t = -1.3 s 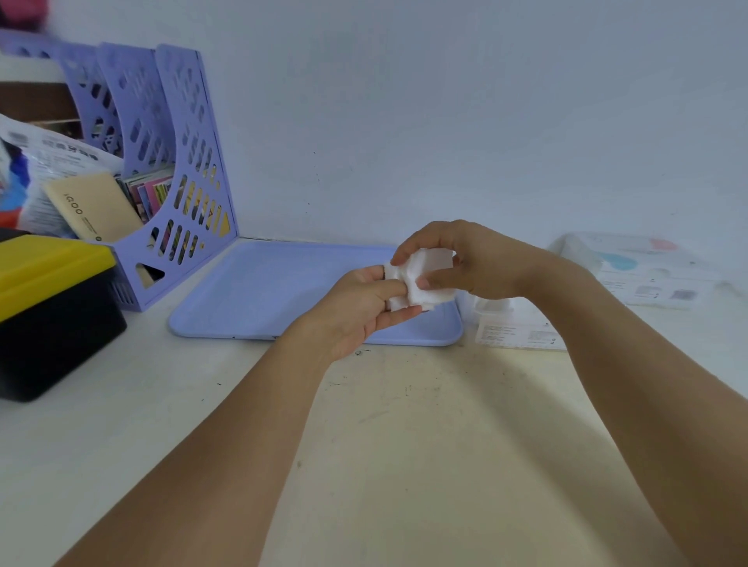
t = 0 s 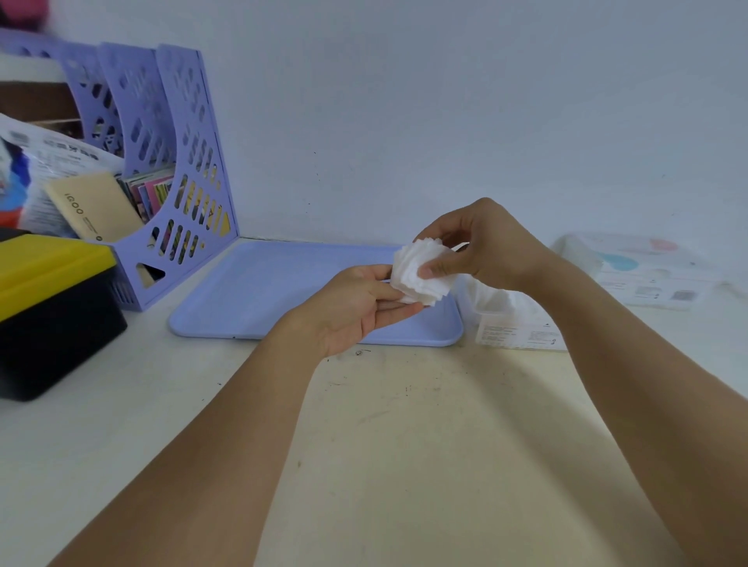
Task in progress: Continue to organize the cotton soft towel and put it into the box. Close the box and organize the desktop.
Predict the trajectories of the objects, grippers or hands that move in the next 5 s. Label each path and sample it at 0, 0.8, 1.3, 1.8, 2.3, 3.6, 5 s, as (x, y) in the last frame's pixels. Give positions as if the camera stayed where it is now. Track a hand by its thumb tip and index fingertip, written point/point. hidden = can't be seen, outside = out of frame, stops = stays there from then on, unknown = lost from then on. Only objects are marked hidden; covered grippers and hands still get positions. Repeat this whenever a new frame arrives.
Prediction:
stack of white cotton towels: (421, 271) (430, 276) (424, 269) (421, 267) (432, 268) (449, 261) hidden
white plastic towel box with lid: (518, 320) (518, 320) (518, 320) (518, 320) (518, 320) (518, 320) (540, 313)
left hand: (409, 294)/(423, 279) (411, 294)/(424, 277) (411, 291)/(421, 273) (412, 289)/(420, 272) (409, 293)/(422, 275) (438, 269)/(418, 247) (480, 328)/(482, 309)
right hand: (423, 272)/(418, 247) (429, 267)/(420, 256) (425, 259)/(420, 246) (421, 256)/(422, 247) (438, 254)/(429, 244) (442, 264)/(444, 262) (499, 305)/(521, 329)

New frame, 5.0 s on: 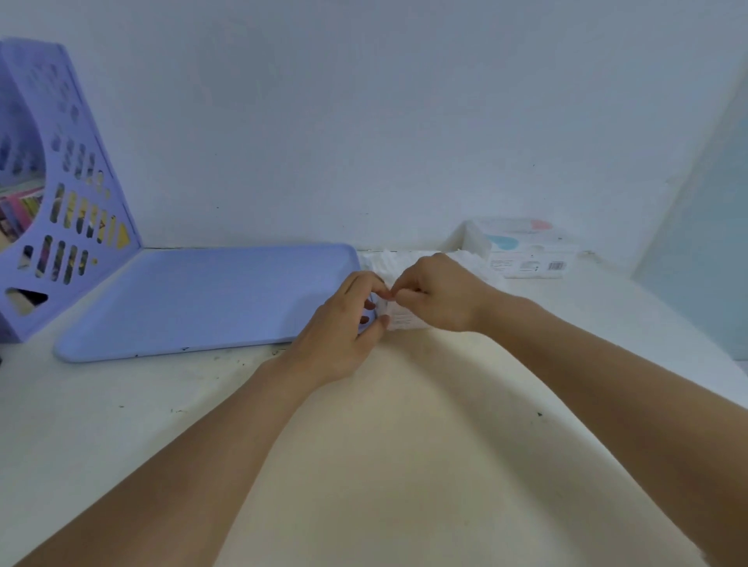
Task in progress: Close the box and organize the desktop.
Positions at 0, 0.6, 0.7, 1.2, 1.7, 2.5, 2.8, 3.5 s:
white plastic towel box with lid: (423, 295) (435, 293) (430, 293) (422, 299) (430, 296) (431, 293) (428, 295) (419, 276)
left hand: (387, 314)/(387, 296) (399, 312)/(392, 274) (403, 298)/(378, 252) (413, 268)/(394, 249) (416, 267)/(409, 250) (395, 264)/(395, 248) (385, 269)/(395, 255) (385, 282)/(386, 259)
right hand: (400, 291)/(421, 310) (469, 256)/(467, 267) (465, 265)/(473, 259) (419, 266)/(442, 247) (463, 237)/(449, 230) (479, 253)/(455, 255) (454, 268)/(440, 257) (438, 284)/(431, 256)

